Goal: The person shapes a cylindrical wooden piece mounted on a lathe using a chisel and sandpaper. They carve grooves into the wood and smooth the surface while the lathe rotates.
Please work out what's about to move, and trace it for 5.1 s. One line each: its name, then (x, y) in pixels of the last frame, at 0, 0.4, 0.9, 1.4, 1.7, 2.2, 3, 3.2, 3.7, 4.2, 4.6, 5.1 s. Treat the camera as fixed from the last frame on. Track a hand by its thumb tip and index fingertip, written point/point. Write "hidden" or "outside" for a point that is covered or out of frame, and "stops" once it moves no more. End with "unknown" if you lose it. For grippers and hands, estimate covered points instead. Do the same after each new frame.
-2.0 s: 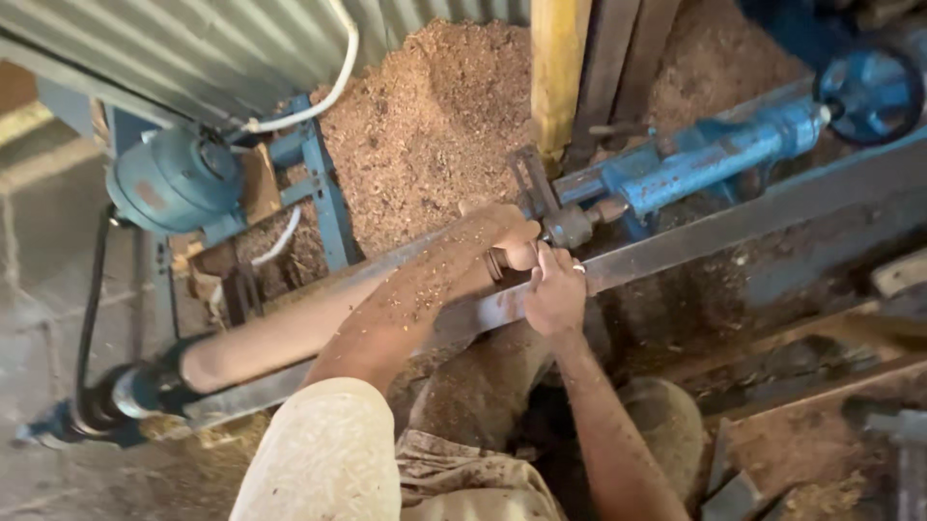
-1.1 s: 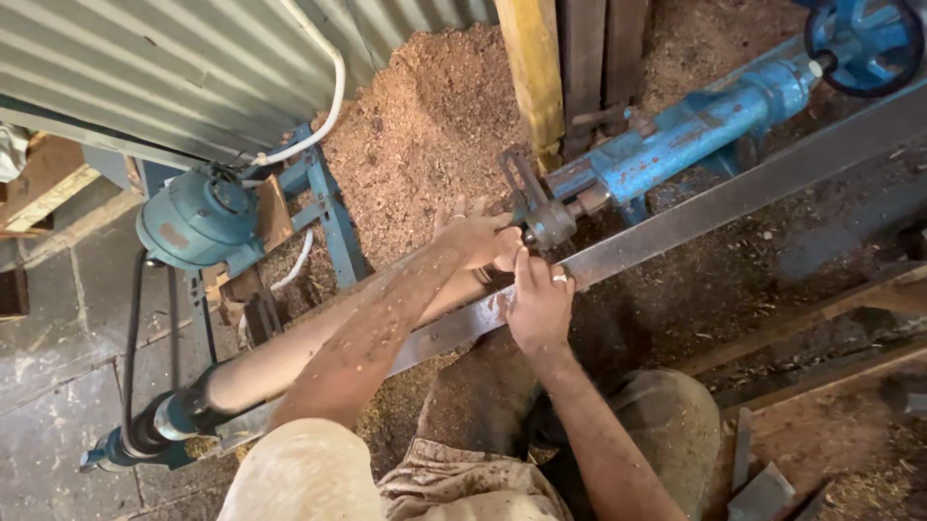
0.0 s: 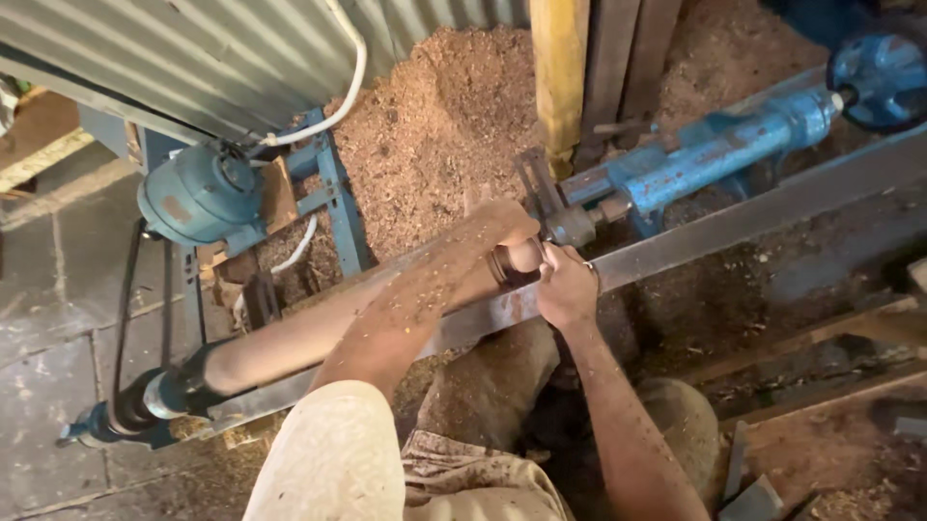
long flat steel chisel: (734, 463) (734, 463) (734, 463) (739, 483) (742, 497) (747, 520) outside outside outside outside (381, 489) (356, 491)
reddish sandpaper strip: (542, 246) (611, 284) outside outside outside (715, 519) outside outside outside outside stops
wide-bladed blue-grey chisel: (753, 502) (753, 502) (753, 502) (753, 502) (738, 519) outside outside outside outside outside stops
thin dark steel chisel: outside outside outside (727, 476) (710, 472) hidden hidden hidden hidden hidden hidden hidden
left hand: (533, 225)/(519, 218) (573, 279)/(584, 231) (382, 480)/(381, 477) (347, 437)/(346, 436) (297, 438)/(295, 438) (293, 446)/(292, 444) (201, 515)/(212, 497) outside outside outside outside/(306, 510) (307, 473)/(321, 465)
right hand: (547, 264)/(547, 244) (621, 312)/(618, 304) outside outside outside outside outside outside outside outside outside outside

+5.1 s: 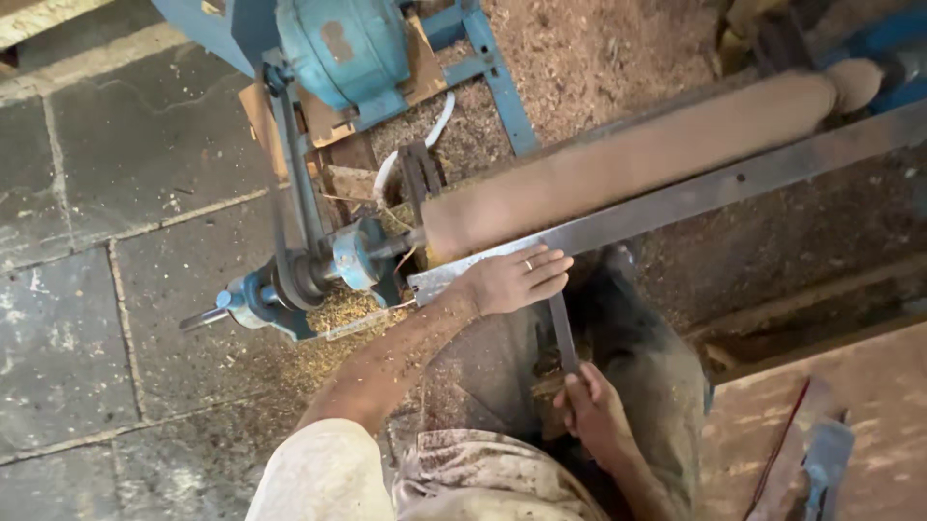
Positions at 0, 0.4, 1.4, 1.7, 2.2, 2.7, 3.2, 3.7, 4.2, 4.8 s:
long flat steel chisel: (561, 321) (557, 311) (557, 315) (547, 321) (537, 323) (527, 326) (513, 327) (508, 327) (505, 329) (509, 318)
left hand: (535, 289)/(561, 276) (535, 282)/(561, 264) (534, 285)/(556, 266) (522, 288)/(544, 270) (507, 294)/(531, 272) (500, 295)/(522, 276) (485, 297)/(507, 277) (483, 296)/(502, 277) (483, 298)/(504, 279) (479, 293)/(501, 270)
right hand: (567, 375)/(561, 377) (562, 368)/(568, 331) (565, 370)/(571, 331) (556, 370)/(559, 330) (545, 371)/(551, 332) (536, 377)/(539, 336) (527, 377)/(530, 336) (523, 378)/(526, 335) (524, 376)/(524, 334) (533, 362)/(527, 324)

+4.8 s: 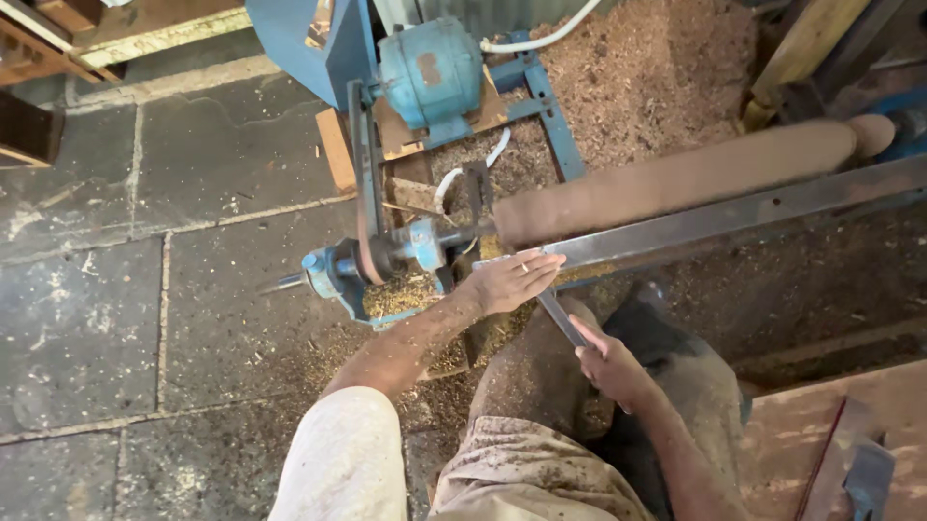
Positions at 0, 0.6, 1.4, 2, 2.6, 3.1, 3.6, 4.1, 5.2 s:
long flat steel chisel: (556, 311) (541, 321) (535, 321) (541, 322) stops
left hand: (530, 285)/(552, 265) (514, 320)/(531, 288) (530, 291)/(553, 274) (528, 290)/(549, 269) (528, 289)/(547, 267) (529, 289)/(553, 270) (527, 290)/(552, 270) (530, 286)/(548, 264) (542, 289)/(572, 273)
right hand: (577, 354)/(571, 321) (544, 371)/(552, 338) (537, 367)/(547, 334) (550, 366)/(553, 330) (560, 360)/(559, 325) (546, 366)/(551, 334) (543, 366)/(550, 332) (559, 357)/(558, 322) (539, 364)/(550, 333)

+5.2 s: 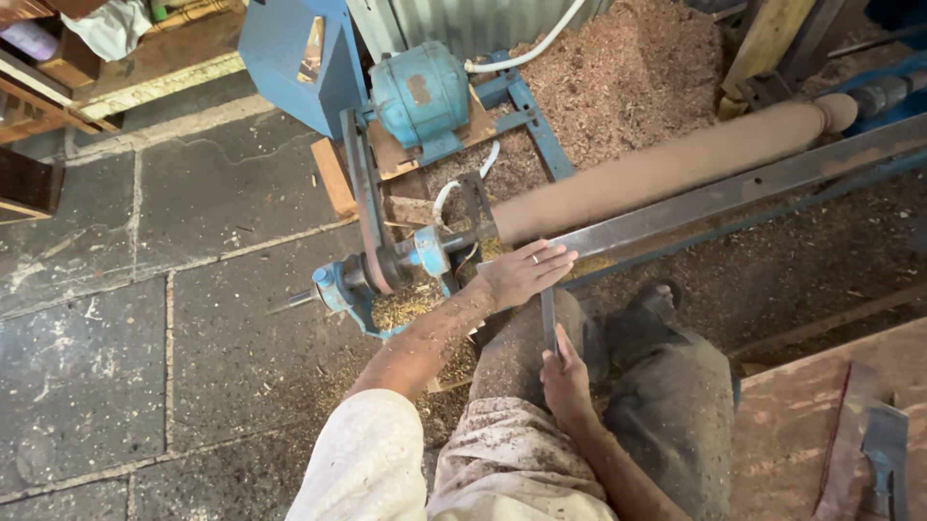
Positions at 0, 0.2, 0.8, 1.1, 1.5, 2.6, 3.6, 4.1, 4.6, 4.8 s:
long flat steel chisel: (547, 311) (550, 309) (565, 303) (559, 306) (562, 304) (574, 299) (588, 294) stops
left hand: (542, 279)/(570, 260) (542, 278)/(565, 259) (544, 274)/(564, 253) (545, 278)/(567, 254) (558, 272)/(582, 251) (561, 270)/(581, 247) (580, 263)/(598, 242) (577, 265)/(596, 241) (578, 272)/(604, 255) (584, 269)/(606, 252)
right hand: (545, 353)/(552, 324) (552, 356)/(557, 325) (585, 346)/(581, 317) (570, 350)/(571, 320) (558, 353)/(567, 323) (585, 343)/(584, 315) (597, 341)/(596, 312) (601, 339)/(598, 311) (584, 340)/(590, 315) (589, 340)/(591, 314)

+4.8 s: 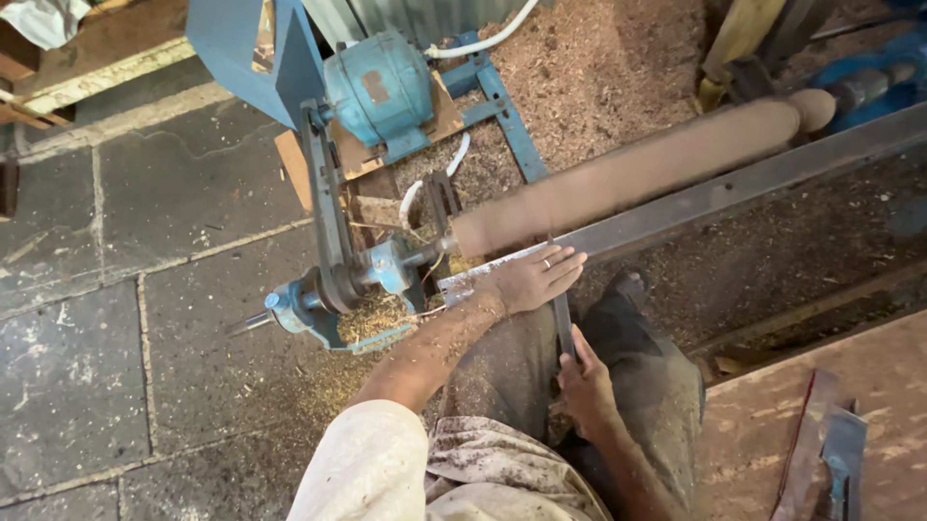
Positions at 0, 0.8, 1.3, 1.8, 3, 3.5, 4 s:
long flat steel chisel: (561, 314) (578, 302) (562, 310) stops
right hand: (562, 359)/(567, 328) (599, 343)/(591, 312) (562, 354)/(564, 323) (561, 351)/(566, 320) (574, 355)/(576, 325) (562, 357)/(569, 327) (565, 351)/(569, 321)

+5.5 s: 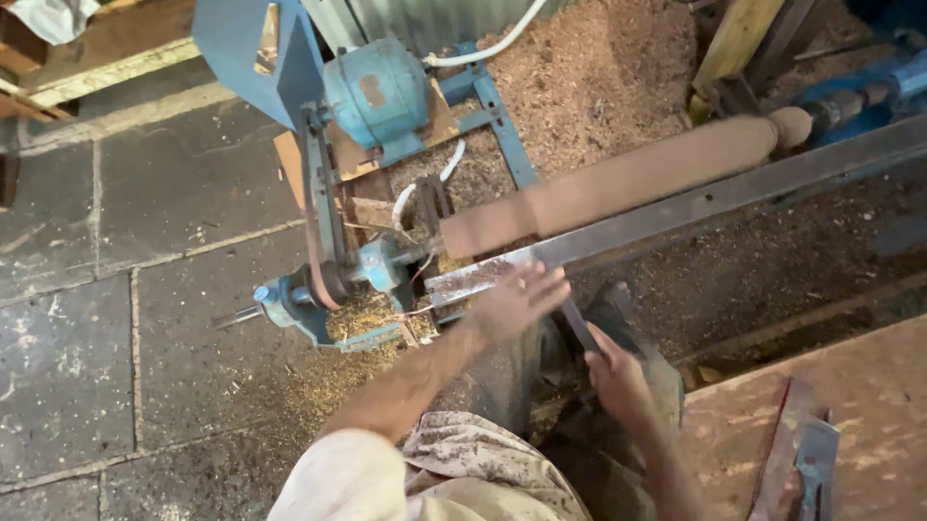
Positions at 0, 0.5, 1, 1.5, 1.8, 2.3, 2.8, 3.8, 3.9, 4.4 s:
long flat steel chisel: (574, 318) (532, 330) (552, 311) (557, 305) (563, 302) (560, 304) (555, 304) (558, 302) (559, 300) (565, 299)
left hand: (528, 302)/(565, 286) (502, 351)/(512, 323) (537, 289)/(561, 272) (539, 288)/(559, 266) (537, 286)/(556, 264) stops
right hand: (587, 353)/(587, 324) (547, 382)/(542, 358) (551, 359)/(552, 330) (565, 358)/(564, 330) (583, 352)/(577, 323) (574, 353)/(569, 329) (563, 355)/(567, 326) (569, 352)/(570, 321) (572, 349)/(572, 319) (582, 346)/(581, 316)

